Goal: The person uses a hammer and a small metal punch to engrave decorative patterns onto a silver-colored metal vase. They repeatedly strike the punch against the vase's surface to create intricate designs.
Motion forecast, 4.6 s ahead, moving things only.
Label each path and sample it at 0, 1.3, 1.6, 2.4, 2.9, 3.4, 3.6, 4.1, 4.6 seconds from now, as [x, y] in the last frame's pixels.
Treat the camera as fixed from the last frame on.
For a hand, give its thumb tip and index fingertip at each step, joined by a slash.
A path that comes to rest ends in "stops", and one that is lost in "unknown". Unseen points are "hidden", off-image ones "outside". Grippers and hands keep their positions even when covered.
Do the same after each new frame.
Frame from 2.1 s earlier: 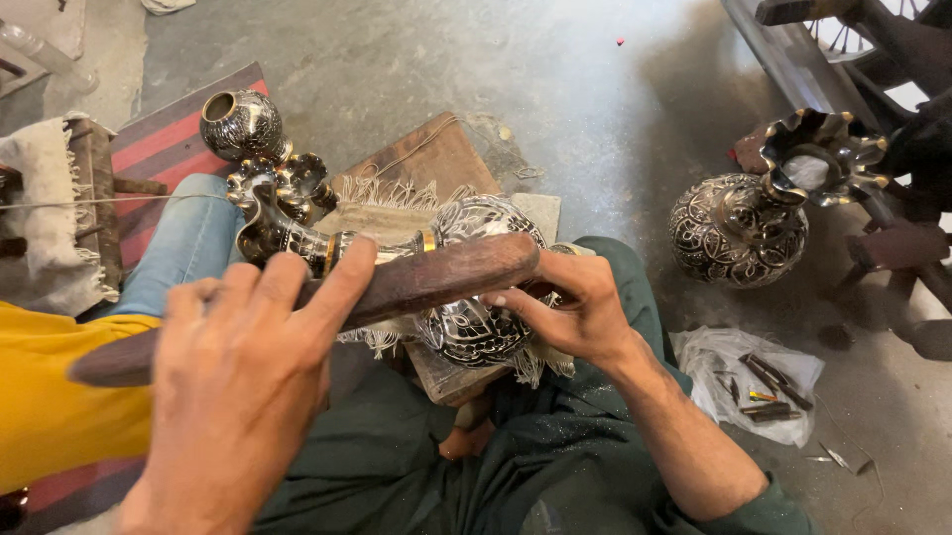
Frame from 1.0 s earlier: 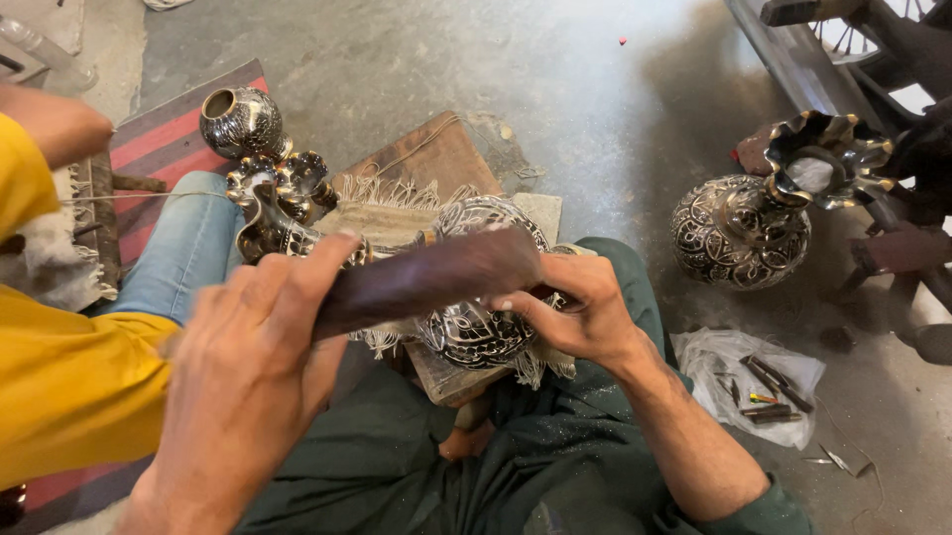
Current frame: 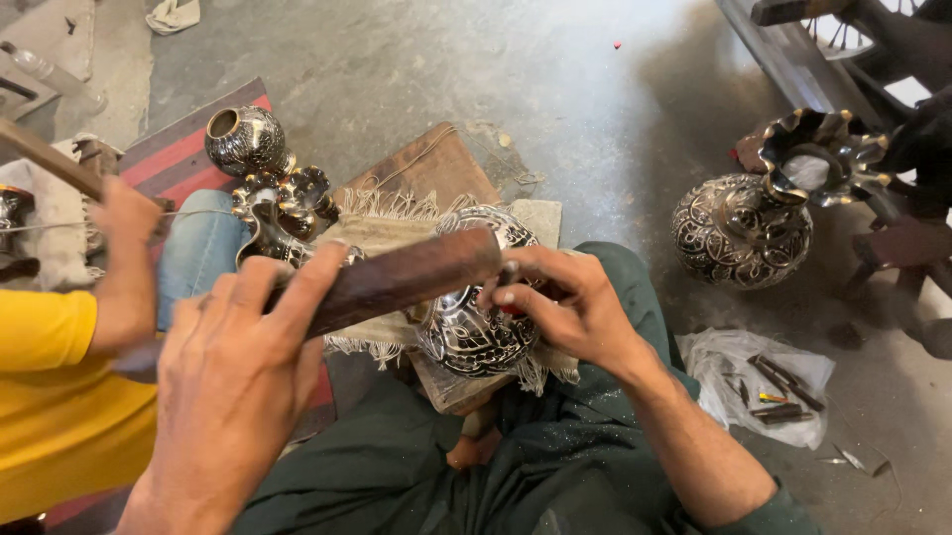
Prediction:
dark wooden hammering stick: [320, 302] [358, 341] [351, 339] [361, 342] [306, 361] [336, 349] [328, 346] [340, 328] [343, 309]
small metal punch: [507, 275] [518, 295] [514, 293] hidden hidden hidden hidden [505, 300] [504, 289]
left hand: [315, 336]/[336, 248] [362, 400]/[331, 307] [334, 385]/[341, 282] [338, 376]/[352, 278] [326, 370]/[344, 284] [343, 372]/[347, 286] [333, 365]/[342, 280] [312, 361]/[331, 279] [328, 365]/[310, 252]
right hand: [499, 294]/[482, 275] [507, 303]/[494, 292] [505, 306]/[500, 292] [504, 311]/[501, 292] [506, 313]/[499, 289] [510, 307]/[506, 301] [507, 309]/[500, 301] [503, 311]/[493, 303] [503, 298]/[489, 282]

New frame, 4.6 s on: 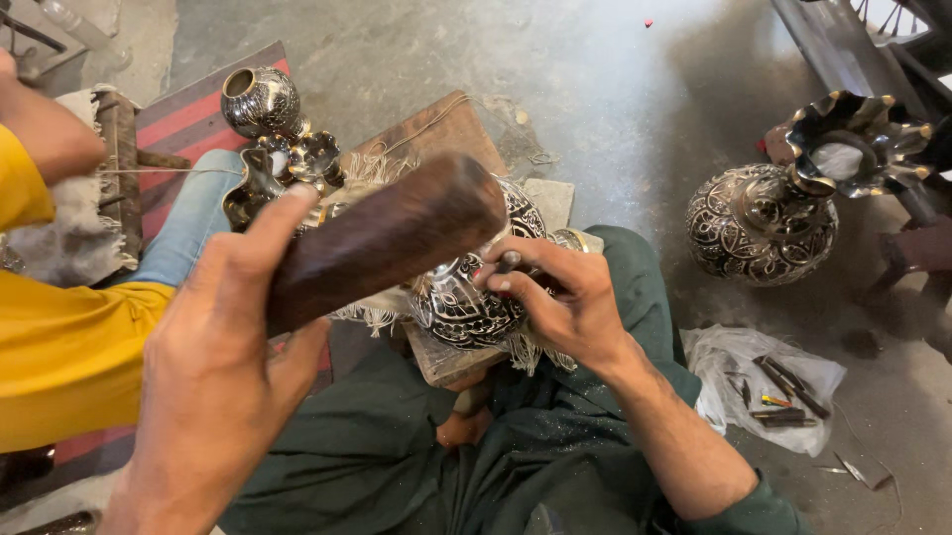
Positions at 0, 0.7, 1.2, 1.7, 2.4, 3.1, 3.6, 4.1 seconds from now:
dark wooden hammering stick: [335, 267] [331, 299] [341, 304] [349, 261] [366, 250] [368, 388] [360, 353] [347, 339]
small metal punch: [506, 265] [545, 247] [512, 238] [508, 245] [503, 242] [535, 265] hidden hidden
left hand: [317, 324]/[302, 204] [327, 362]/[300, 254] [348, 369]/[301, 275] [344, 326]/[315, 184] [314, 289]/[366, 194] [421, 412]/[372, 369] [344, 372]/[357, 290] [349, 338]/[384, 254]
right hand: [504, 274]/[490, 257] [531, 258]/[525, 234] [507, 254]/[495, 226] [499, 265]/[490, 239] [501, 263]/[493, 238] [527, 271]/[512, 250] [523, 270]/[518, 255] [518, 272]/[516, 257]

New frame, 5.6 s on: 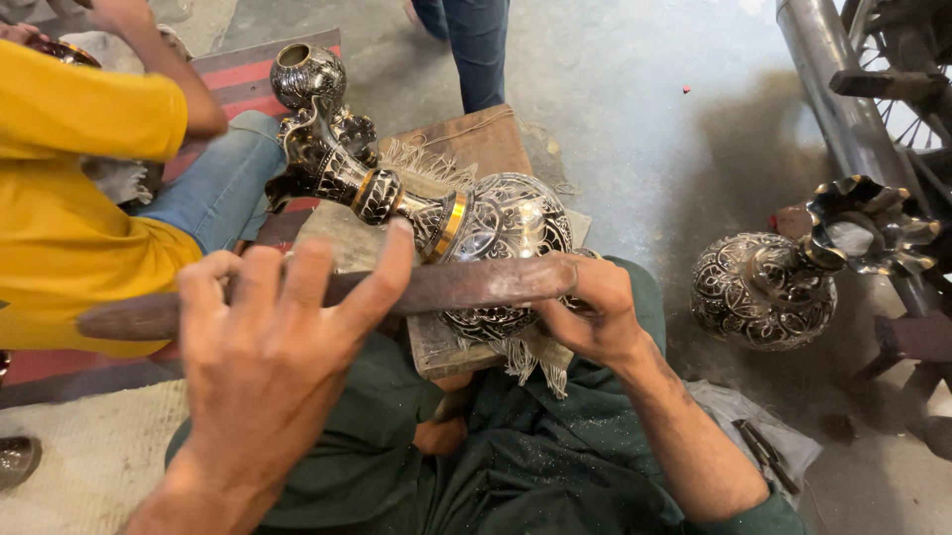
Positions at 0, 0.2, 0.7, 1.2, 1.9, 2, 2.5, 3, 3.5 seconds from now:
dark wooden hammering stick: [335, 296] [337, 292] [385, 284] [350, 266] [346, 381] [363, 400] [423, 386] stops
engraved silver vase with gold neck band: [464, 233] [464, 233] [464, 233] [464, 233] [464, 233] [464, 238] [497, 272] [491, 287] [481, 272]
left hand: [344, 289]/[407, 223] [343, 293]/[397, 225] [348, 304]/[389, 220] [324, 289]/[395, 205] [366, 426]/[329, 356] [390, 447]/[363, 390] [317, 265]/[291, 224] [362, 148]/[339, 152] [335, 146]/[325, 158]
right hand: [539, 295]/[536, 287] [536, 291]/[529, 289] [526, 292]/[526, 295] [516, 295]/[508, 292] [549, 297]/[564, 276] [513, 336]/[537, 280] [625, 212]/[635, 239] [617, 306]/[596, 334] [595, 334]/[567, 323]

